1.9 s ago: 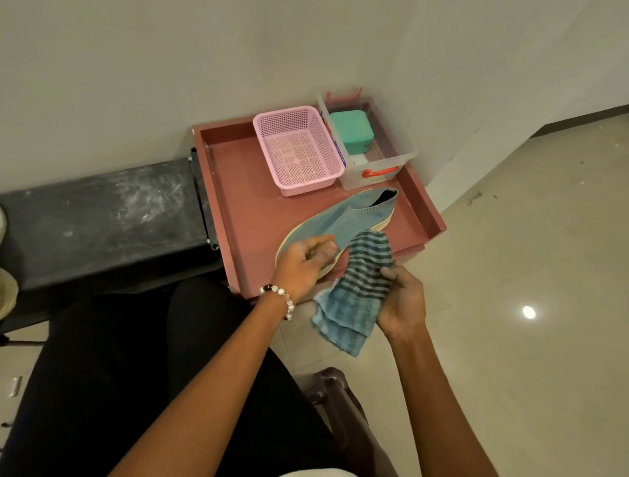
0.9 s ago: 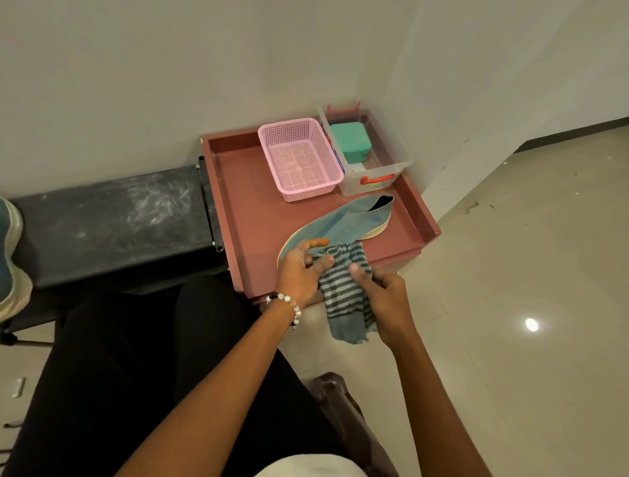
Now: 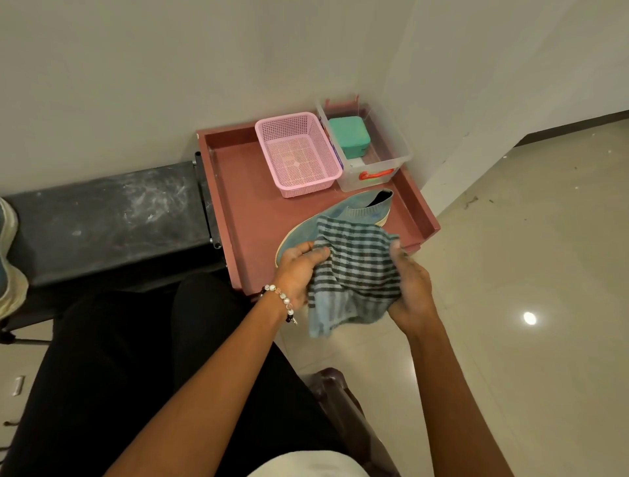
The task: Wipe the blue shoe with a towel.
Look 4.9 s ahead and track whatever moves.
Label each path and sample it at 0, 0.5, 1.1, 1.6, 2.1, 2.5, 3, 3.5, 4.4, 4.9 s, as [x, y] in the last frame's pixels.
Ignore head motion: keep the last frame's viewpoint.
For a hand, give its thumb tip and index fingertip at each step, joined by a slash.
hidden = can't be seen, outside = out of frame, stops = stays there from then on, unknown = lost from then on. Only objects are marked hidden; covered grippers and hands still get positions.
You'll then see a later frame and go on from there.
blue checked towel: [353, 272] [351, 282] [385, 228] [365, 222] [362, 223] [340, 241] [341, 241] [341, 241] [401, 232] [345, 233]
left hand: [330, 253]/[333, 249] [329, 255]/[330, 240] [315, 256]/[318, 227] [318, 269]/[314, 232] [311, 266]/[313, 231] [311, 266]/[312, 231] [313, 268]/[313, 232] [311, 266]/[313, 232] [311, 266]/[313, 230] [313, 268]/[318, 235]
right hand: [385, 244]/[375, 249] [372, 273]/[348, 268] [367, 246]/[373, 236] [373, 253]/[361, 228] [369, 268]/[361, 237] [349, 280]/[338, 254] [344, 272]/[337, 255] [344, 276]/[332, 258] [413, 238]/[413, 222] [337, 277]/[329, 248]

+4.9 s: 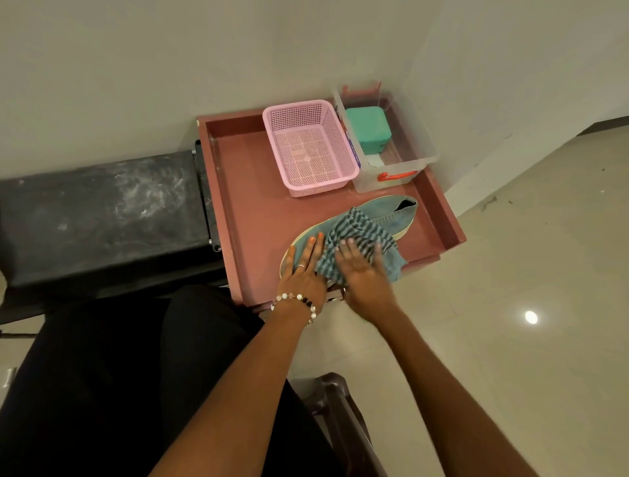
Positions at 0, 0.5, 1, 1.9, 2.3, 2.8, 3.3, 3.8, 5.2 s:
blue checked towel: [360, 242] [360, 242] [362, 248] [357, 252] [360, 247] [360, 249] [429, 265] [375, 240] [388, 257]
blue slip-on shoe: [345, 228] [345, 230] [345, 230] [347, 228] [346, 226] [348, 228] [329, 243] stops
left hand: [322, 279]/[329, 243] [318, 277]/[325, 241] [315, 274]/[323, 237] [313, 278]/[322, 240] [316, 279]/[321, 239] [319, 281]/[321, 238] [299, 262]/[308, 231] [325, 281]/[332, 239] [316, 281]/[331, 237]
right hand: [348, 290]/[340, 257] [346, 285]/[341, 239] [374, 297]/[352, 255] [367, 295]/[345, 263] [344, 287]/[335, 258] [336, 289]/[335, 260] [456, 262]/[456, 251] [353, 281]/[351, 252] [352, 265]/[350, 254]

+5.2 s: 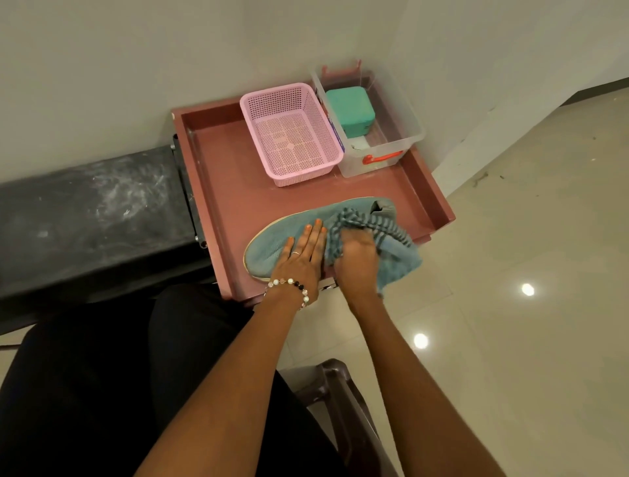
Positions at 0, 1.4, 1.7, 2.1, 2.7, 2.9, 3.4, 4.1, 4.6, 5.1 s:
blue checked towel: [377, 241] [390, 224] [366, 235] [347, 236] [395, 221] [383, 229] [435, 251] [367, 234] [446, 211] [377, 225]
right hand: [342, 252]/[339, 241] [368, 250]/[385, 219] [369, 261]/[362, 236] [351, 249]/[334, 224] [370, 241]/[392, 215] [352, 234]/[356, 238] [454, 251]/[456, 235] [349, 240]/[345, 232] [463, 200]/[459, 190] [368, 240]/[358, 231]

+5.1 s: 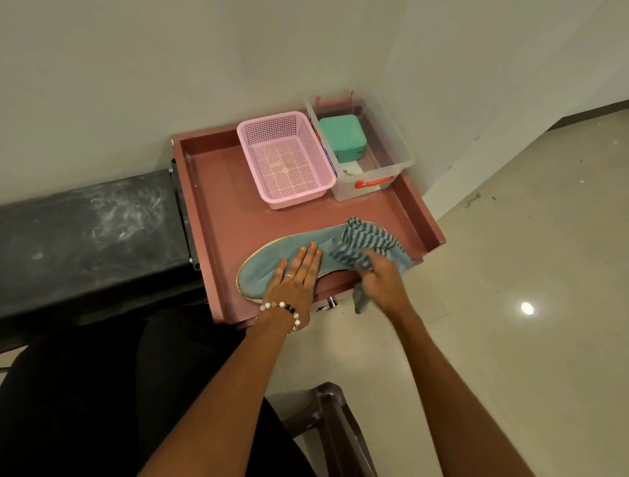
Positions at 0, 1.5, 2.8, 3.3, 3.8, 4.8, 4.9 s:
blue checked towel: [369, 248] [362, 237] [355, 255] [371, 233] [353, 270] [357, 251] [355, 255]
left hand: [300, 296]/[313, 248] [302, 299]/[313, 248] [305, 298]/[313, 247] [307, 299]/[313, 246] [299, 300]/[314, 249] [260, 293]/[264, 251] [262, 291]/[264, 249]
right hand: [360, 263]/[350, 254] [342, 260]/[339, 242] [365, 268]/[354, 252] [375, 249]/[370, 219] [377, 269]/[360, 247] [350, 292]/[345, 259] [333, 297]/[330, 262]

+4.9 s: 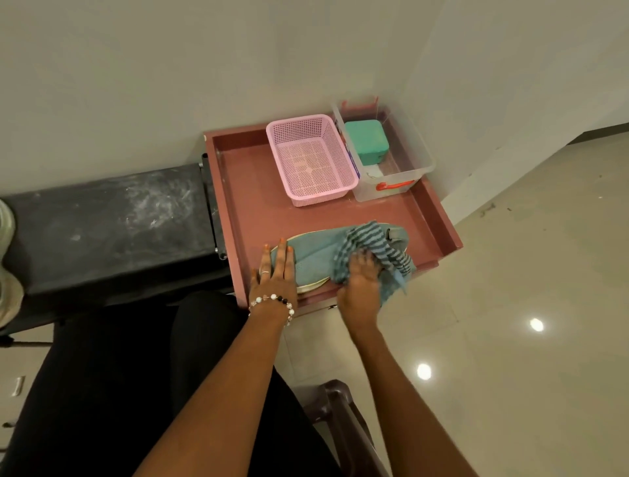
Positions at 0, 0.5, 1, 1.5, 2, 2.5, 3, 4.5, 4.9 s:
blue checked towel: [374, 254] [447, 282] [379, 235] [405, 253] [386, 235] [354, 232] [390, 242] [346, 239] [319, 253]
blue slip-on shoe: [329, 255] [345, 245] [332, 249] [344, 242] [342, 238] [340, 240] [343, 235] [331, 234] [340, 232]
left hand: [283, 283]/[287, 244] [298, 285]/[308, 248] [300, 275]/[300, 225] [304, 271]/[301, 222] [301, 266]/[301, 217] [298, 265]/[298, 219] [291, 283]/[299, 233] [281, 282]/[273, 227] [281, 288]/[279, 229]
right hand: [351, 293]/[349, 259] [465, 288]/[465, 271] [353, 280]/[358, 236] [413, 259]/[422, 238] [386, 277]/[377, 239] [334, 275]/[331, 242] [416, 239]/[409, 217] [370, 266]/[343, 237] [344, 278]/[315, 246]

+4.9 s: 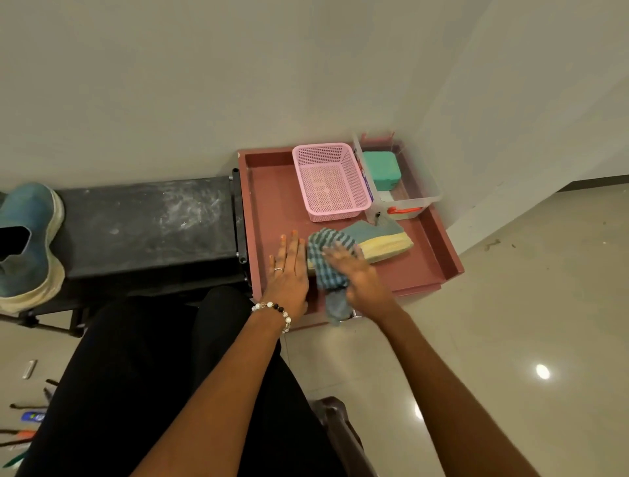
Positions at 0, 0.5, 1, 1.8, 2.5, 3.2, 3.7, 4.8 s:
blue checked towel: [332, 264] [338, 267] [345, 266] [361, 251] [341, 260] [406, 235] [390, 248] [399, 318]
blue slip-on shoe: [353, 246] [357, 247] [355, 248] [349, 246] [353, 245] [353, 252] [353, 255] [349, 273]
left hand: [296, 291]/[299, 239] [294, 291]/[296, 238] [295, 289]/[296, 236] [290, 285]/[293, 235] [281, 297]/[280, 247] [289, 300]/[287, 245] [305, 277]/[294, 238] [302, 267]/[323, 246]
right hand: [354, 288]/[330, 257] [360, 291]/[337, 257] [365, 287]/[344, 256] [378, 283]/[358, 252] [355, 268]/[340, 245] [435, 236]/[433, 208] [386, 277]/[372, 248] [422, 310]/[417, 284]

